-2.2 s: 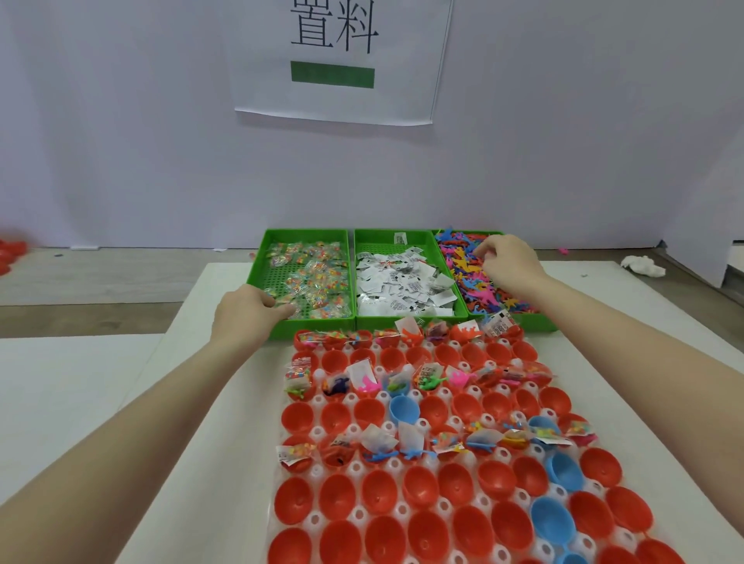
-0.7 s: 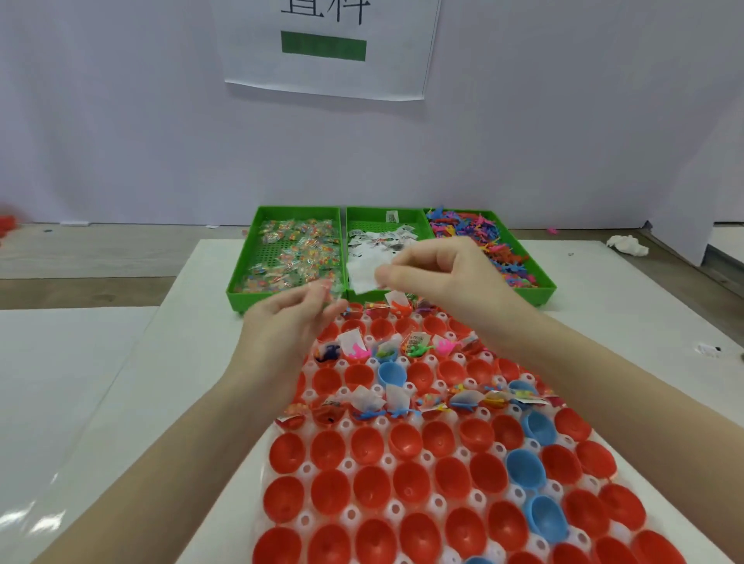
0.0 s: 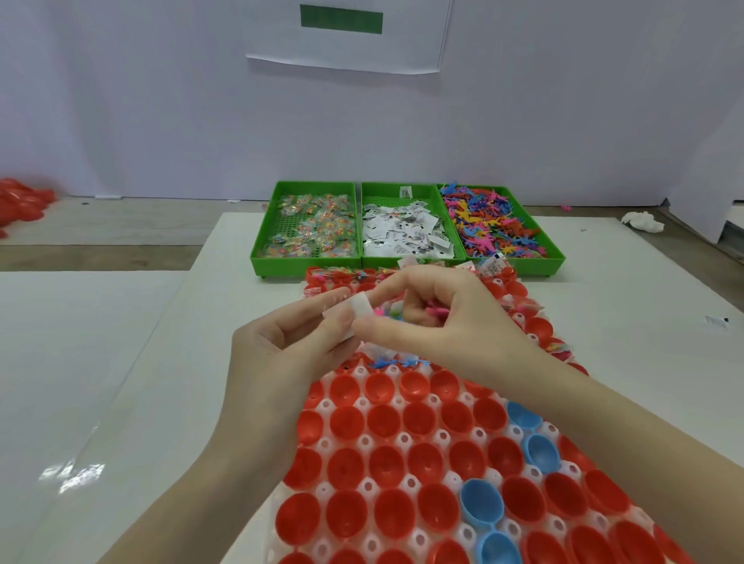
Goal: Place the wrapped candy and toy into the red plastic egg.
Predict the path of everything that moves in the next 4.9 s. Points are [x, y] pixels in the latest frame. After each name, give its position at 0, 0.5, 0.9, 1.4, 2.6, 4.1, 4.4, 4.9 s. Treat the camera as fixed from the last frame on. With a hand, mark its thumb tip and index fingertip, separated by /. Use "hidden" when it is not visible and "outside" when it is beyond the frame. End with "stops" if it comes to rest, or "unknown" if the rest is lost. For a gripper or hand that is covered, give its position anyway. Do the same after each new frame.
pink plastic toy: [437, 312] [406, 312] [374, 313] [312, 355] hidden hidden hidden hidden
white paper slip: [352, 312] [376, 325] [374, 303] [309, 347] hidden hidden hidden hidden
left hand: [357, 312]/[359, 289] [380, 316]/[379, 297] [367, 298]/[395, 273] [318, 355]/[315, 308] [311, 439]/[328, 430] [310, 236]/[306, 235] [316, 235]/[310, 231] [309, 220]/[304, 230]
right hand: [354, 305]/[361, 312] [391, 315]/[385, 246] [378, 307]/[369, 272] [304, 348]/[301, 326] [306, 415]/[293, 424] [481, 208]/[466, 213] [434, 242]/[434, 239] [442, 190]/[443, 195]

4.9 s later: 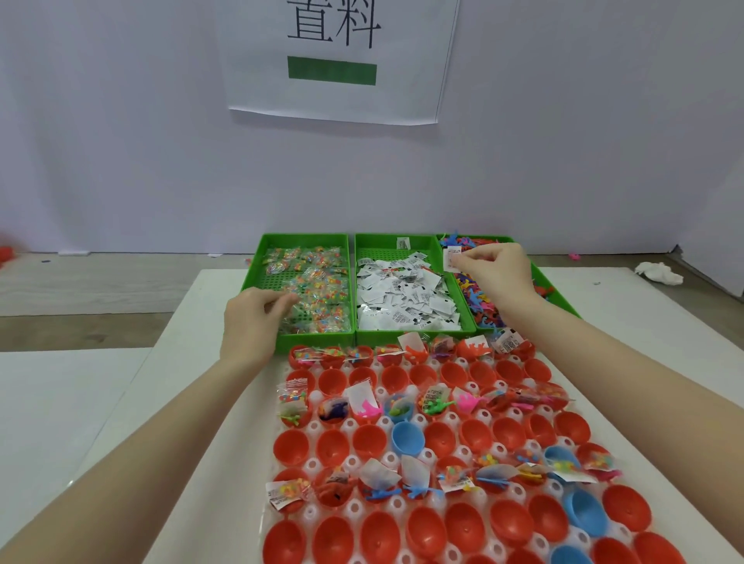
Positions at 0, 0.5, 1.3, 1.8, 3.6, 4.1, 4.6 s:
pink plastic toy: hidden hidden [507, 518] outside hidden outside outside
white paper slip: [452, 258] [438, 289] [386, 502] outside hidden hidden hidden
clear-wrapped candy: [287, 305] [274, 278] hidden hidden hidden outside outside
left hand: [295, 286]/[289, 295] [279, 268]/[273, 274] [414, 532]/[409, 455] outside outside [254, 343]/[265, 354] [306, 313]/[285, 291]
right hand: [446, 252]/[447, 257] [438, 285]/[438, 294] [401, 527]/[403, 462] outside outside [450, 329]/[453, 337] [487, 310]/[507, 287]

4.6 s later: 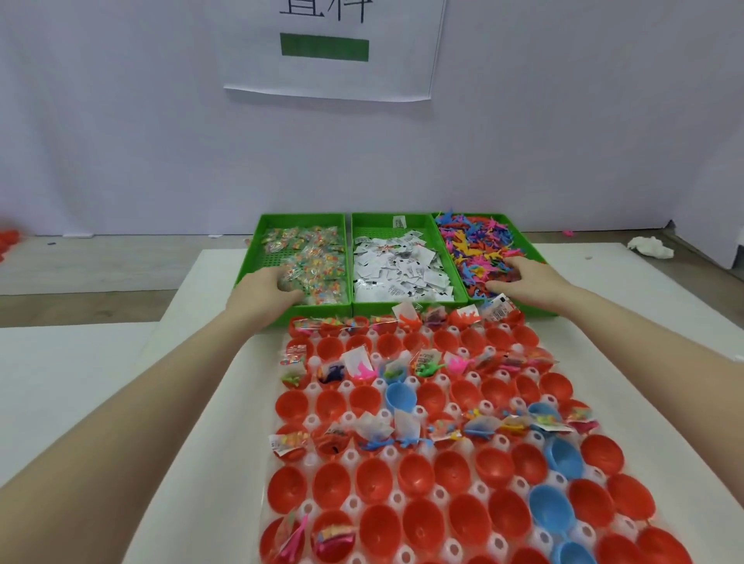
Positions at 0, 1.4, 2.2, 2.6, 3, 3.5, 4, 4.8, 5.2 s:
blue plastic toy: hidden [500, 236] hidden hidden hidden [453, 354] [504, 454] [401, 501] [367, 512]
white paper slip: hidden hidden hidden [411, 274] [430, 246] [377, 335] [419, 477] [378, 531] [359, 494]
left hand: [304, 288]/[284, 268] [285, 264]/[265, 255] [262, 279]/[263, 254] [261, 280]/[262, 252] [267, 269]/[265, 254] [370, 346]/[383, 337] [413, 468]/[445, 418] [373, 502]/[393, 473] [380, 516]/[381, 463]
right hand: [480, 283]/[500, 261] [485, 228]/[499, 227] [401, 287]/[411, 286] [398, 261]/[407, 274] [416, 226]/[425, 236] [376, 295]/[405, 354] [386, 415]/[394, 426] [430, 549]/[374, 471] [388, 546]/[362, 456]

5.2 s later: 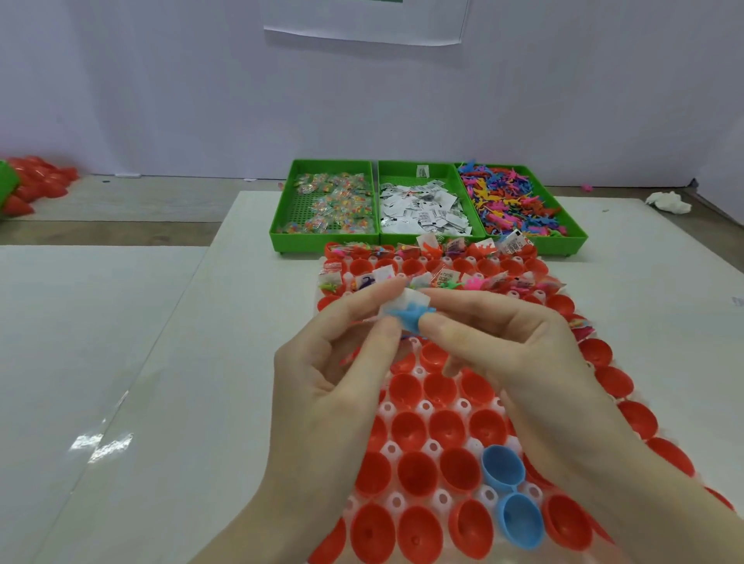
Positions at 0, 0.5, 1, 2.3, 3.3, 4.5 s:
blue plastic toy: [410, 315] [408, 344] [402, 390] hidden hidden hidden
white paper slip: [405, 303] [403, 354] hidden hidden hidden hidden
left hand: [420, 314]/[422, 278] [391, 337]/[399, 311] [393, 391]/[390, 393] [334, 223]/[328, 219] [324, 207]/[318, 206] [319, 202]/[309, 215]
right hand: [426, 331]/[404, 291] [411, 345]/[408, 338] [395, 381]/[380, 383] [493, 221]/[503, 213] [536, 200]/[522, 203] [404, 230]/[409, 219]

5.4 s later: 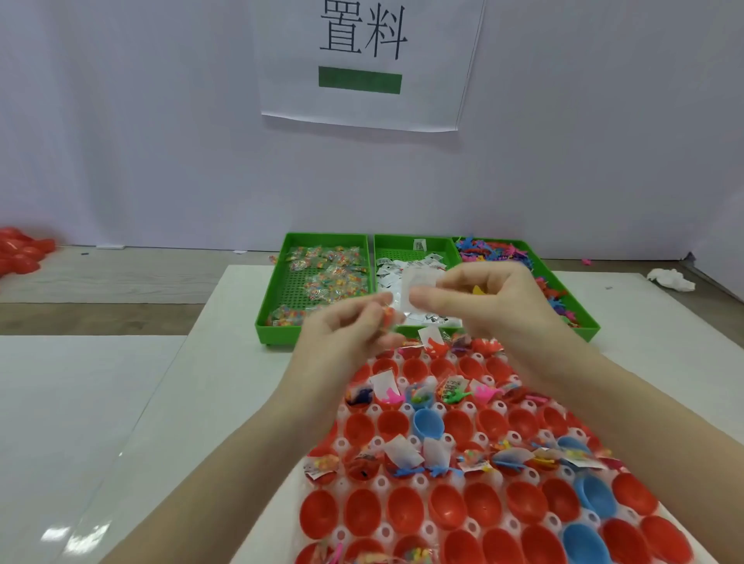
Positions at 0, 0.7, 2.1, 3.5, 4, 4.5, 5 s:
yellow plastic toy: [479, 291] [545, 465] [482, 527] outside stops
white paper slip: [418, 291] [435, 496] [496, 557] hidden hidden hidden hidden
clear-wrapped candy: [391, 315] hidden hidden [455, 554] stops
clear-wrapped candy: hidden hidden hidden hidden hidden [296, 287] [315, 298]
left hand: [382, 305]/[399, 295] [442, 482]/[465, 455] [491, 533]/[527, 542] [341, 323]/[345, 332] [313, 308]/[311, 300] [308, 286]/[297, 265] [312, 288]/[316, 286]
right hand: [410, 298]/[420, 306] [451, 487]/[426, 444] [498, 500]/[424, 421] outside/[427, 520] [507, 318]/[507, 323] [496, 311]/[507, 310] [530, 270]/[522, 257]

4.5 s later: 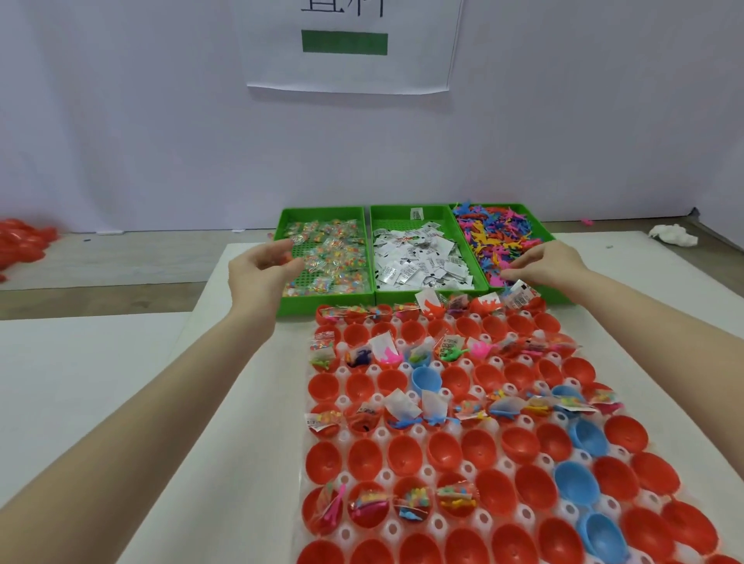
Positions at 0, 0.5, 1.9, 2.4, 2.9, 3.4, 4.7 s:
red-orange plastic toy: hidden hidden hidden hidden [543, 374] [540, 417] [503, 452]
white paper slip: hidden hidden [403, 230] [449, 397] [497, 419] [505, 443] [492, 437]
clear-wrapped candy: [293, 258] [311, 266] [349, 288] hidden hidden hidden hidden
left hand: [304, 257]/[292, 237] [307, 256]/[311, 254] [357, 290]/[352, 276] [467, 391]/[481, 356] [507, 404]/[488, 396] [503, 424]/[539, 417] [495, 460]/[530, 419]
right hand: [494, 274]/[505, 272] [527, 230]/[518, 218] [397, 225]/[411, 238] [444, 402]/[458, 390] [521, 386]/[495, 323] [564, 420]/[521, 382] [479, 429]/[481, 434]

